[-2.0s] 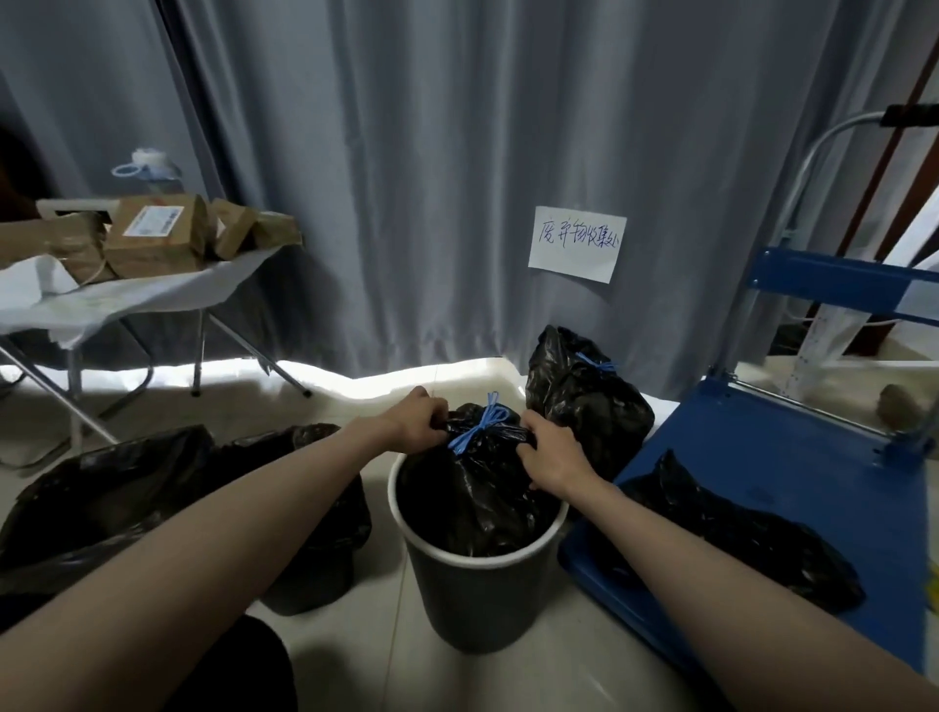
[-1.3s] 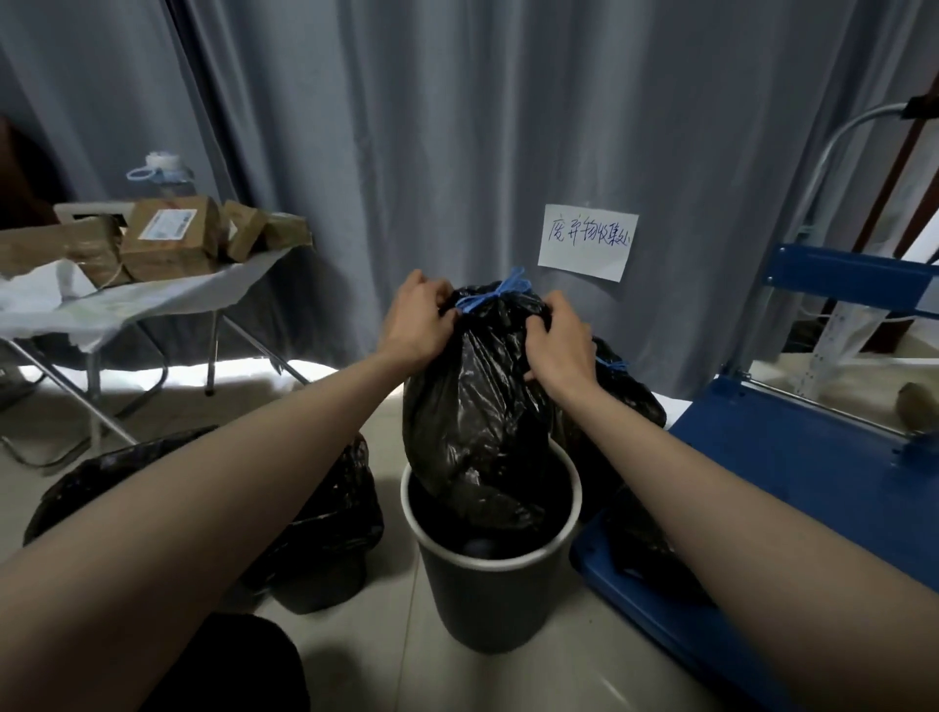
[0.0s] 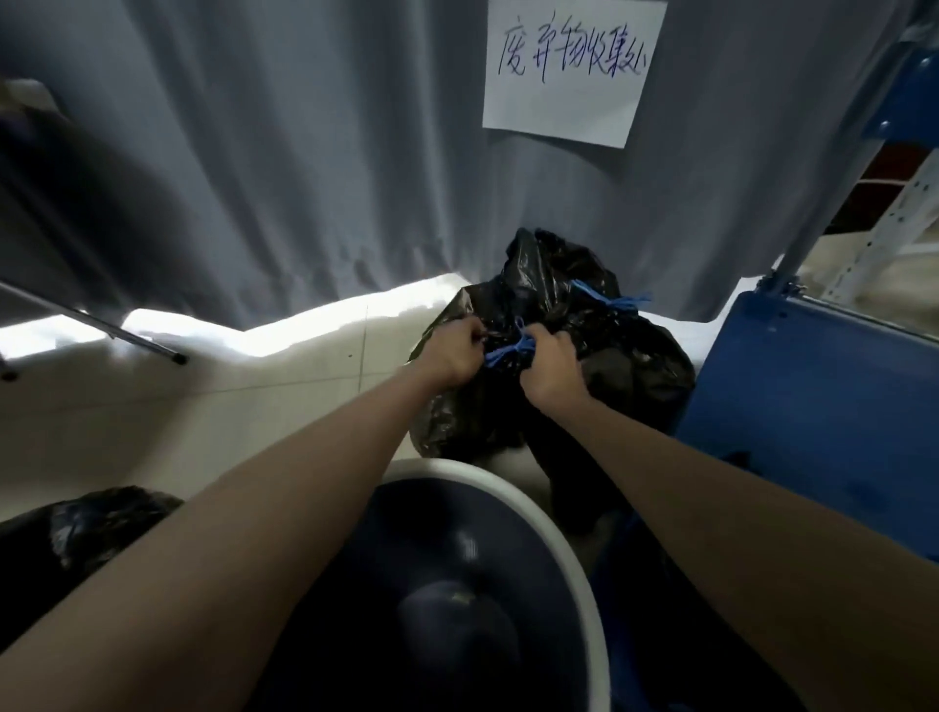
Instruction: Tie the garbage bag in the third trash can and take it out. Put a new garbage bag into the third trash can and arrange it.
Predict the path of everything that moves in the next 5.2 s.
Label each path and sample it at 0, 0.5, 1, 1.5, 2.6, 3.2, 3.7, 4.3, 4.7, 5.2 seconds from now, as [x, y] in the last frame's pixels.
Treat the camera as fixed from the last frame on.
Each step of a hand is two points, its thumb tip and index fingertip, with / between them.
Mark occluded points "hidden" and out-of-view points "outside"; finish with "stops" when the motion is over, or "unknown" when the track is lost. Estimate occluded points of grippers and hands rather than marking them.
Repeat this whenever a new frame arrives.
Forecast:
full black garbage bag with blue tie: [481, 385] [494, 345] [490, 371] stops
empty black garbage bag: [712, 614] [712, 614] [712, 614] [825, 607] [266, 629] [369, 654] [403, 703] [430, 634] [363, 668] [403, 689]
left hand: [478, 341]/[482, 332] [507, 376]/[487, 352] [721, 488]/[687, 427] [740, 645]/[735, 587] [307, 710]/[215, 614] [289, 536]/[308, 499] [386, 586]/[441, 554] [282, 618]/[270, 618] [247, 552]/[218, 573] [247, 705]/[320, 589]
right hand: [532, 372]/[526, 327] [551, 361]/[564, 317] [819, 497]/[824, 450] [828, 666]/[828, 637] [317, 459]/[301, 520] [453, 686]/outside [508, 622]/[466, 613] [638, 625]/[620, 665] [510, 646]/[446, 567] [469, 677]/[415, 630]

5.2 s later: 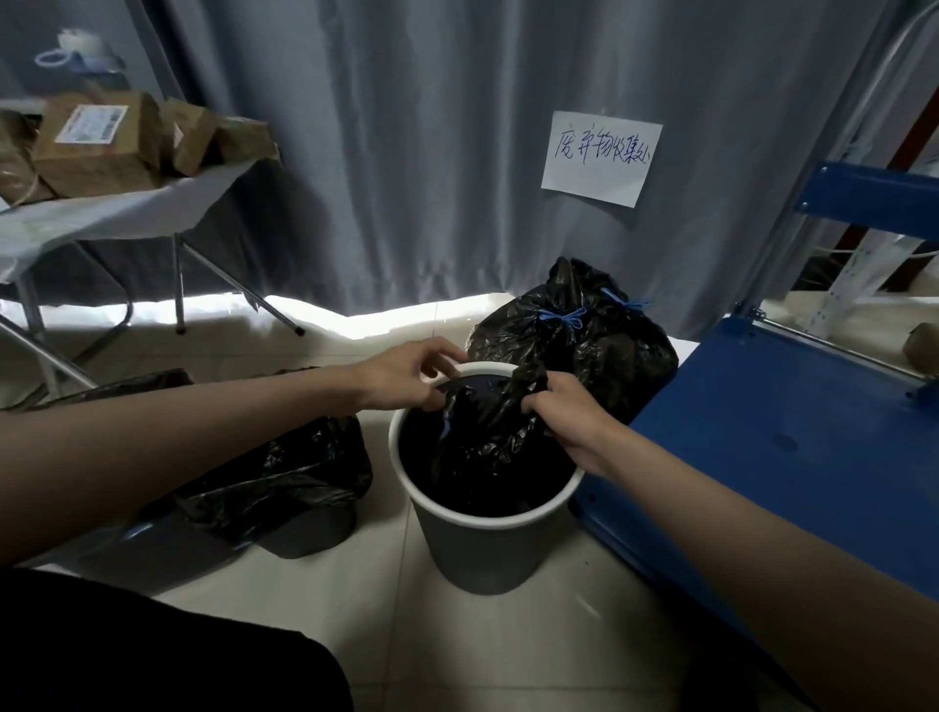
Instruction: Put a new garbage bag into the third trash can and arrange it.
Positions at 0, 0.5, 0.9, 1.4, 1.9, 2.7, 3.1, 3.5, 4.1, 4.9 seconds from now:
empty black garbage bag: [489, 437] [489, 440] [479, 448] [496, 449] [511, 426] [512, 445] [529, 441] [521, 447] [535, 435] [521, 450]
left hand: [437, 401]/[466, 367] [472, 394]/[470, 397] [467, 395]/[472, 395] [482, 396]/[488, 391] [503, 359]/[516, 351] [542, 388]/[531, 386] [539, 446]/[540, 448] [578, 427]/[567, 426] [529, 507]/[533, 495] [513, 523]/[490, 530]
right hand: [526, 411]/[502, 396] [528, 390]/[533, 364] [460, 425]/[485, 406] [530, 408]/[530, 409] [591, 388]/[584, 382] [591, 406]/[580, 422] [603, 426]/[590, 435] [582, 434]/[579, 425] [602, 472]/[600, 473] [563, 450]/[577, 439]

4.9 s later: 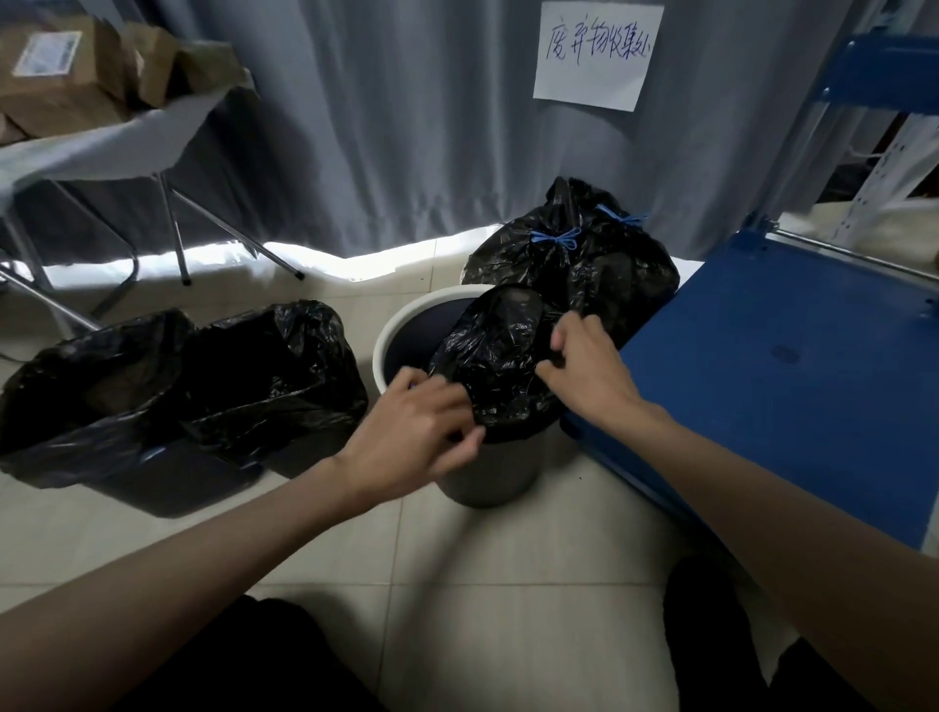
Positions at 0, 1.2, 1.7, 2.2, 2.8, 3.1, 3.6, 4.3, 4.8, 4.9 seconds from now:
empty black garbage bag: [496, 360] [479, 370] [474, 375] [474, 377] [467, 370] [466, 372] [469, 362] [473, 355] stops
left hand: [483, 425]/[463, 434] [357, 391]/[355, 382] [362, 392]/[361, 379] [405, 330]/[398, 316] [382, 305]/[387, 303] [388, 313]/[386, 311] [516, 371]/[498, 375] [558, 404]/[544, 401] stops
right hand: [542, 361]/[555, 349] [421, 336]/[400, 327] [435, 311]/[425, 297] [482, 308]/[464, 292] [477, 289]/[480, 277] [476, 291]/[489, 275] [553, 310]/[553, 309] [575, 375]/[578, 369] [574, 357]/[572, 358] [573, 348]/[570, 348]

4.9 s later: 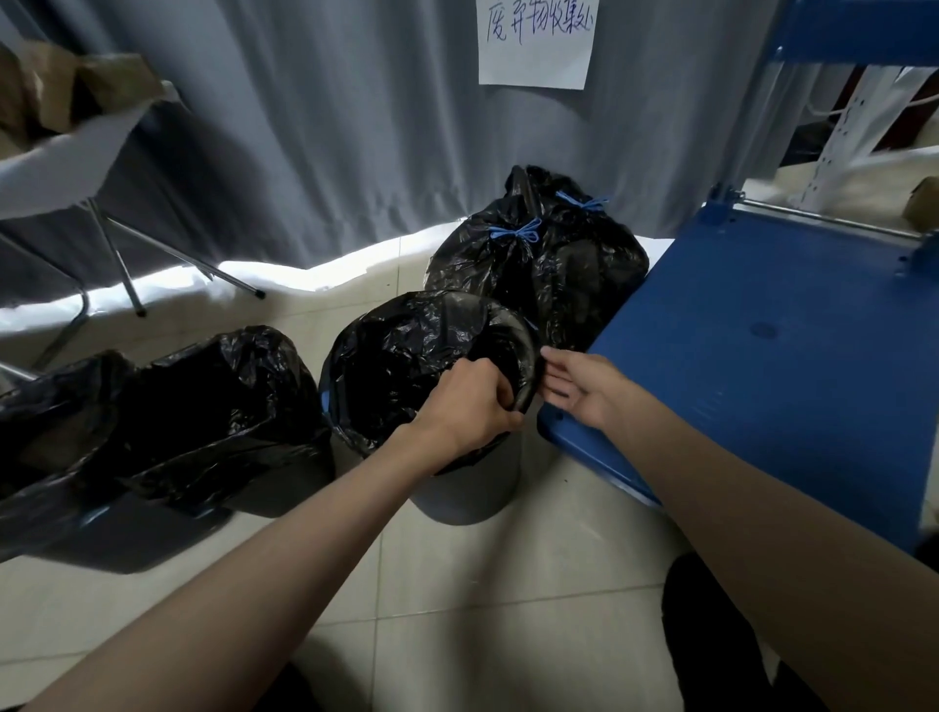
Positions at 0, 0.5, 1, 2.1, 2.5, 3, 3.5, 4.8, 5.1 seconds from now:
empty black garbage bag: [428, 371] [413, 396] [409, 394] [421, 353] [420, 356] [421, 357] [418, 357] [402, 370] [405, 366]
round gray trash can with white rim: [443, 415] [427, 437] [424, 431] [436, 398] [433, 399] [433, 399] [431, 399] [420, 409] [421, 408]
left hand: [522, 418]/[505, 418] [469, 490]/[451, 450] [505, 421]/[483, 418] [491, 413]/[475, 396] [493, 411]/[478, 402] [493, 410]/[477, 402] [492, 410]/[477, 401] [486, 404]/[467, 396] [484, 413]/[474, 407]
right hand: [538, 352]/[535, 352] [519, 369]/[522, 378] [517, 384]/[521, 365] [504, 402]/[509, 400] [470, 428]/[481, 434] [499, 437]/[508, 431] [490, 437]/[497, 430] [491, 364]/[504, 357] [507, 360]/[519, 336]

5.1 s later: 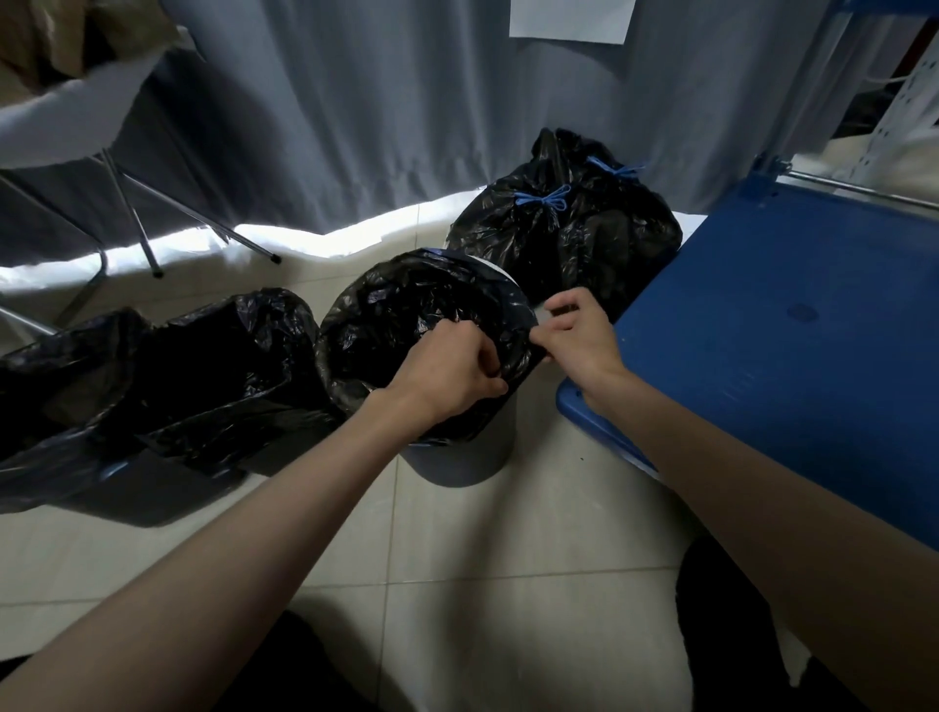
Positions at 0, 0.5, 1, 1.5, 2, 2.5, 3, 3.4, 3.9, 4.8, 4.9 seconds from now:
empty black garbage bag: [425, 333] [432, 346] [431, 344] [411, 332] [417, 333] [418, 334] [413, 342] [410, 355] [410, 358] [402, 364] [391, 370]
round gray trash can with white rim: [439, 379] [444, 387] [441, 391] [424, 384] [429, 385] [428, 388] [426, 389] [422, 399] [423, 399] [415, 405] [407, 410]
left hand: [505, 385]/[496, 378] [489, 422]/[483, 406] [455, 439]/[449, 419] [471, 430]/[450, 373] [472, 413]/[458, 383] [459, 397]/[456, 392] [468, 405]/[468, 397] [493, 412]/[467, 393] [492, 408]/[469, 402] [441, 449]/[429, 427] [413, 467]/[404, 431]
right hand: [531, 332]/[545, 307] [513, 301]/[524, 286] [536, 297]/[537, 307] [509, 382]/[509, 388] [530, 340]/[522, 337] [471, 415]/[474, 415] [517, 380]/[507, 386] [512, 358]/[522, 346] [519, 392]/[522, 384] [526, 373]/[517, 382] [514, 375]/[505, 380]

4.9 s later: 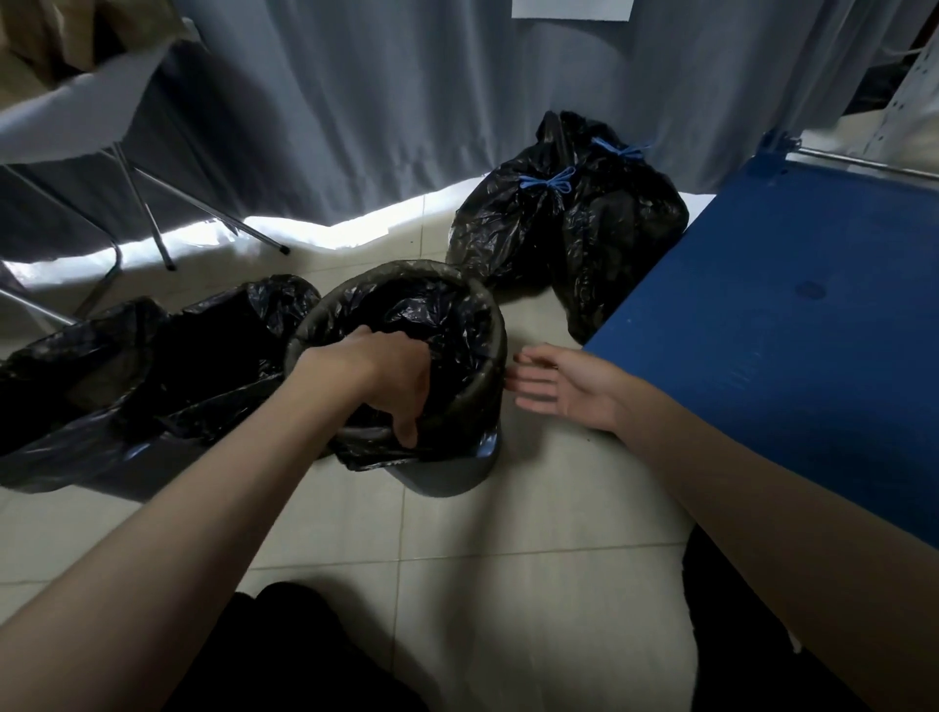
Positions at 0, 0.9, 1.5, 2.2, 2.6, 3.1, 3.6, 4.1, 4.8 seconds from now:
left hand: [421, 442]/[412, 408] [475, 411]/[467, 394] [469, 418]/[459, 401] [456, 433]/[445, 411] [452, 432]/[443, 409] [466, 436]/[432, 381] [427, 336]/[433, 323] [360, 394]/[357, 381] [415, 424]/[406, 413]
right hand: [519, 354]/[511, 359] [511, 360]/[510, 357] [512, 366]/[509, 361] [524, 370]/[528, 362] [536, 339]/[534, 334] [511, 366]/[505, 373] [524, 299]/[517, 289] [433, 395]/[453, 374] [476, 299]/[482, 305]

